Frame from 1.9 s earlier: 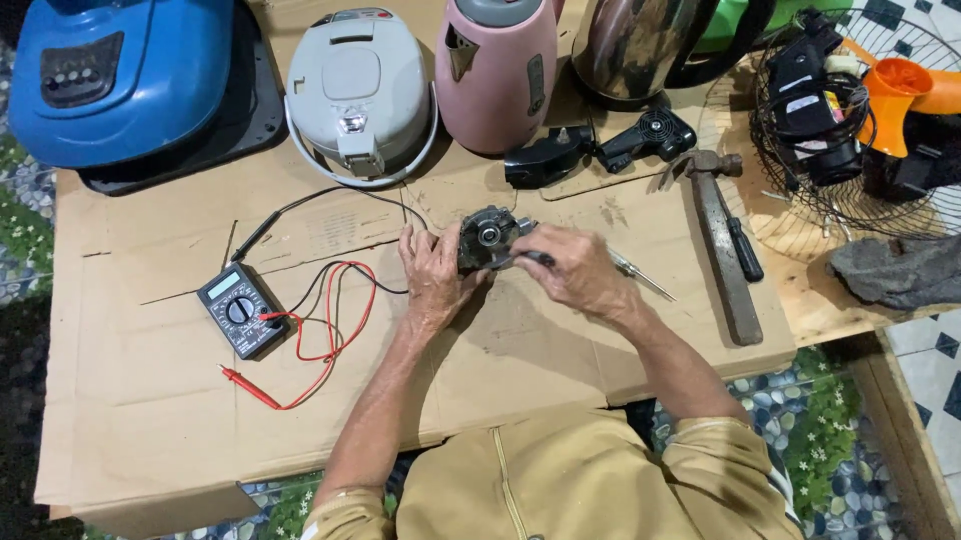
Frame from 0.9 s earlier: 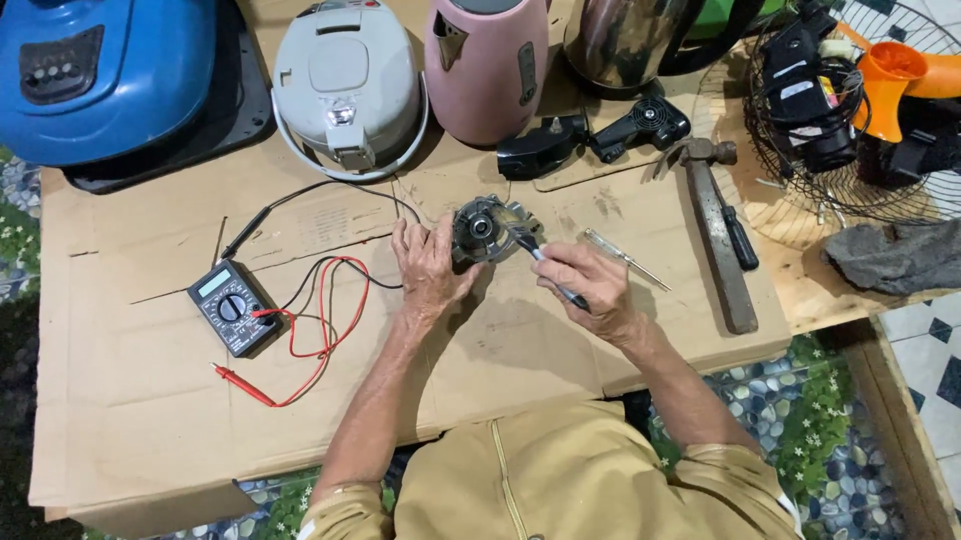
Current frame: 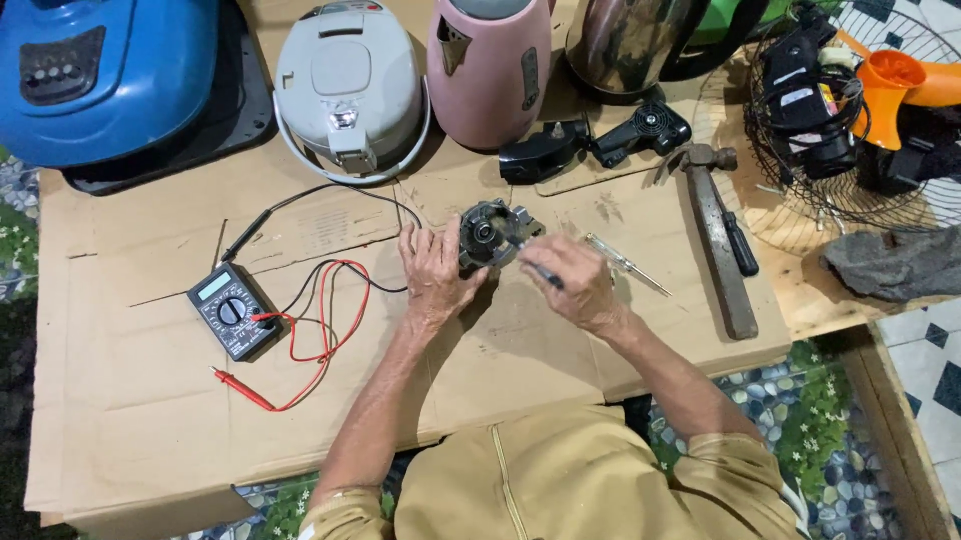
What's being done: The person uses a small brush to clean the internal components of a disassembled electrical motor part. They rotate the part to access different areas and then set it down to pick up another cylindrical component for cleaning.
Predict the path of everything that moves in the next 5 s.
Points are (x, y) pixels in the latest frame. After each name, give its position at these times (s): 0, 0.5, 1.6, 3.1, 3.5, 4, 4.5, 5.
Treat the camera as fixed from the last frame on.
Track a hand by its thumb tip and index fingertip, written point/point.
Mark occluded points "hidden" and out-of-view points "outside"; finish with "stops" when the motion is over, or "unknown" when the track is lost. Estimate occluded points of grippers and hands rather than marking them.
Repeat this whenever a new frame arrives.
small dark-handled paintbrush: (532, 266) (537, 262) (538, 259) (548, 240) (531, 260) (530, 263) (540, 257) (527, 274)
left hand: (486, 266)/(459, 216) (484, 268)/(456, 214) (472, 244)/(466, 190) (471, 225)/(470, 206) (461, 229)/(462, 207) (466, 248)/(463, 212) (469, 260)/(452, 220) (474, 261)/(455, 223)
right hand: (521, 263)/(521, 258) (524, 262)/(522, 257) (524, 265)/(530, 254) (536, 241)/(540, 237) (518, 258)/(524, 259) (517, 263)/(521, 263) (525, 257)/(532, 259) (506, 271)/(511, 274)

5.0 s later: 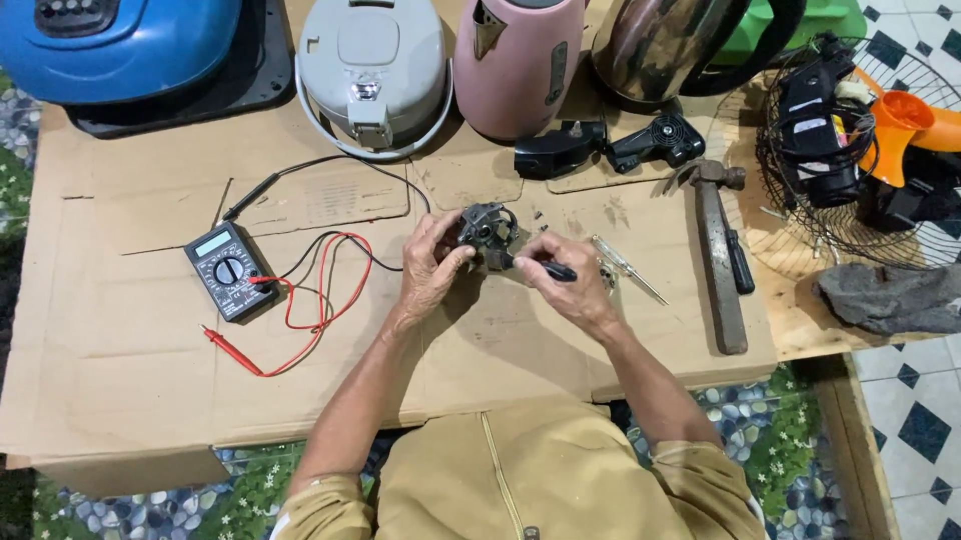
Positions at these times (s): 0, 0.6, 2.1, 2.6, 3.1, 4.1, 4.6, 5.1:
round grey metal motor housing: (486, 235) (488, 231) (485, 236) (467, 222) (441, 206) (475, 235) (482, 236) (465, 230)
small dark-handled paintbrush: (536, 266) (540, 269) (547, 265) (549, 276) (567, 253) (511, 254) (508, 280) (573, 213)
left hand: (481, 248)/(467, 207) (481, 250)/(466, 211) (478, 252)/(463, 214) (455, 231)/(436, 201) (423, 219)/(414, 200) (480, 254)/(448, 207) (483, 272)/(461, 206) (427, 228)/(450, 214)
right hand: (515, 261)/(520, 264) (528, 266)/(532, 268) (539, 265)/(543, 264) (541, 276)/(545, 278) (560, 251)/(560, 246) (497, 260)/(497, 220) (489, 267)/(484, 234) (556, 225)/(558, 209)

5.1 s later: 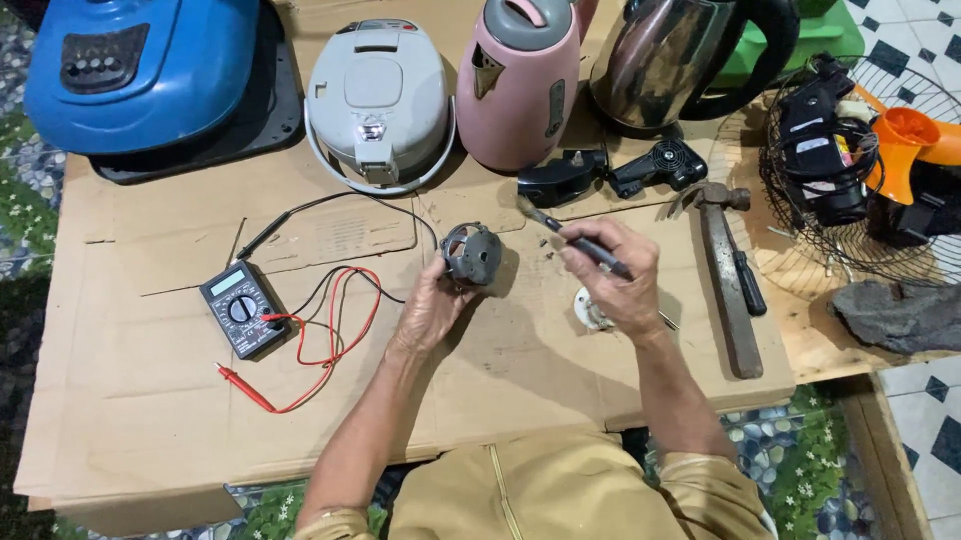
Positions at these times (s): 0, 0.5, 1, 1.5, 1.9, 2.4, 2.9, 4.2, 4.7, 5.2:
small dark-handled paintbrush: (574, 239) (541, 218) (538, 214) (528, 231) (544, 220) (546, 256) (535, 279) (557, 260) (563, 260) (565, 258)
left hand: (435, 255)/(457, 240) (456, 262)/(464, 253) (460, 271)/(466, 243) (461, 271)/(469, 247) (463, 272)/(471, 249) (462, 272)/(467, 252) (463, 270)/(469, 251) stops
right hand: (557, 250)/(559, 234) (540, 221)/(535, 212) (534, 210)/(528, 209) (522, 228)/(516, 224) (541, 214)/(532, 211) (537, 254)/(534, 251) (519, 278)/(516, 271) (550, 260)/(545, 254) (558, 259)/(551, 259) (563, 258)/(558, 257)

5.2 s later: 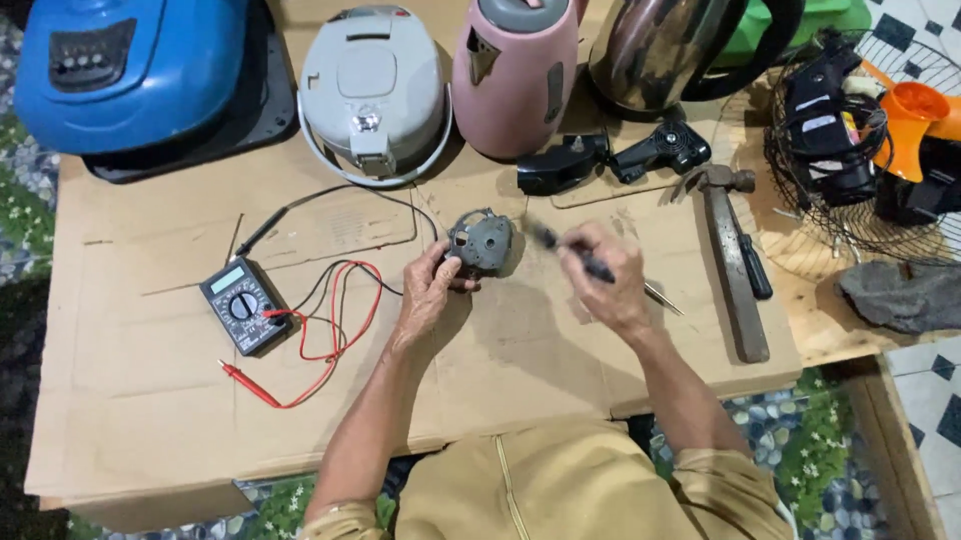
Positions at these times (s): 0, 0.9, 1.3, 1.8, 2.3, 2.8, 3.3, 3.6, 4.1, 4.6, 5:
round grey metal motor housing: (480, 243) (479, 238) (480, 238) (487, 244) (487, 244) (500, 245) (498, 245) (475, 231) (478, 225) (456, 214) (468, 221)
small dark-handled paintbrush: (568, 251) (578, 249) (567, 239) (565, 231) (575, 220) (551, 238) (571, 226) (563, 277) (584, 310) (678, 256) (685, 249)
left hand: (461, 257)/(467, 240) (460, 255)/(467, 237) (459, 255)/(466, 237) (465, 260)/(470, 243) (466, 262)/(472, 248) (482, 270)/(481, 256) (487, 277)/(486, 262) (463, 262)/(460, 254) (459, 260)/(456, 251) (448, 254)/(442, 248) (463, 259)/(457, 251)
right hand: (565, 251)/(561, 250) (570, 246)/(568, 243) (564, 234)/(562, 233) (557, 228)/(559, 223) (563, 218)/(565, 216) (538, 236)/(538, 235) (562, 227)/(557, 223) (544, 284)/(543, 275) (547, 320)/(551, 316) (666, 267)/(662, 263) (692, 263)/(677, 242)

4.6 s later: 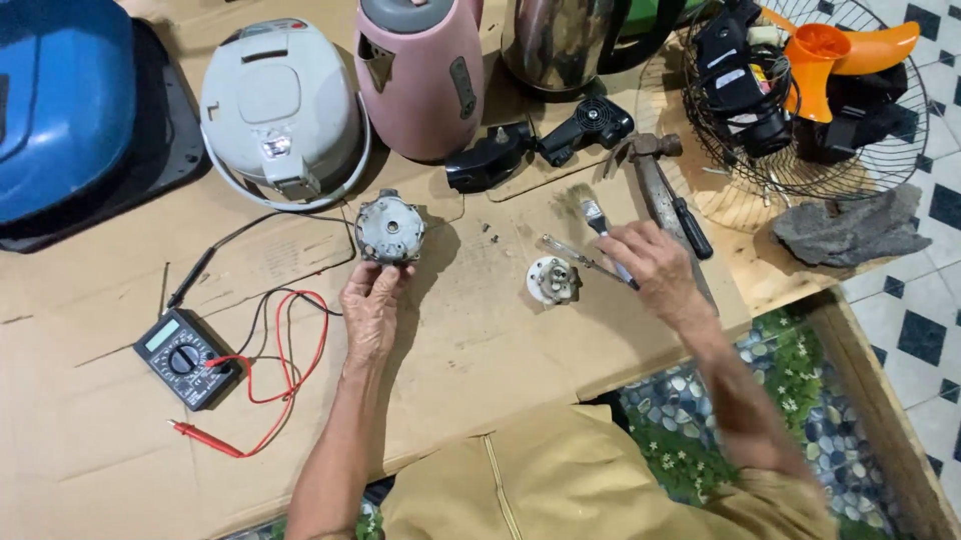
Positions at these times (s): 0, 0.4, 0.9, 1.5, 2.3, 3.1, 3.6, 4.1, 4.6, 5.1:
round grey metal motor housing: (390, 231) (404, 236) (427, 241) (438, 243) (446, 244) (391, 241) (385, 246) stops
small dark-handled paintbrush: (605, 234) (612, 225) (598, 215) (598, 215) (598, 215) (598, 215) (598, 215) (598, 215) (598, 215) (608, 210)
white cylindrical component with metal parts: (553, 280) (553, 280) (553, 280) (548, 267) (537, 266) (456, 251) (467, 234) (463, 260) (458, 272) (443, 250)
left hand: (392, 272)/(385, 267) (409, 274)/(402, 267) (438, 275)/(433, 271) (457, 325)/(448, 296) (470, 267)/(435, 211) (421, 256)/(363, 212) (450, 284)/(421, 246) (478, 293)/(451, 244) (475, 287)/(450, 242) (452, 260)/(433, 231)
right hand: (606, 243)/(602, 240) (631, 234)/(613, 217) (556, 287)/(566, 243) (543, 295)/(560, 242) (529, 291)/(551, 233) (461, 274)/(450, 217) (458, 260)/(480, 205) (471, 280)/(456, 226) (584, 207)/(600, 191) (609, 226)/(622, 220)

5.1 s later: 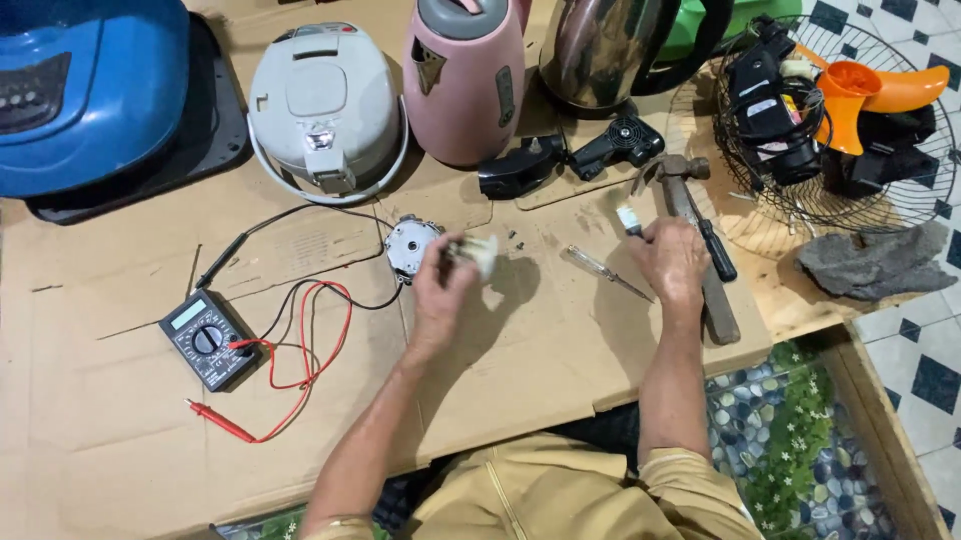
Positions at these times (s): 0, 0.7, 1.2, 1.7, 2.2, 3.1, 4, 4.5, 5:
small dark-handled paintbrush: (637, 229) (538, 218) (527, 244) (549, 223) (530, 247) (528, 244) (521, 251) (566, 224) (534, 254)
white cylindrical component with metal parts: (471, 258) (476, 259) (477, 260) (481, 264) (480, 270) (484, 274) (475, 263) stops
left hand: (481, 268)/(463, 238) (443, 260)/(461, 246) (444, 262)/(463, 248) (446, 260)/(467, 251) (443, 261)/(465, 253) (449, 263)/(467, 258) (444, 260)/(463, 252) stops
right hand: (631, 246)/(645, 241) (566, 238)/(547, 197) (527, 242)/(524, 233) (551, 213)/(549, 210) (532, 240)/(527, 241) (533, 232)/(528, 235) (521, 247)/(520, 241) (559, 213)/(556, 213) (528, 251)/(527, 250)

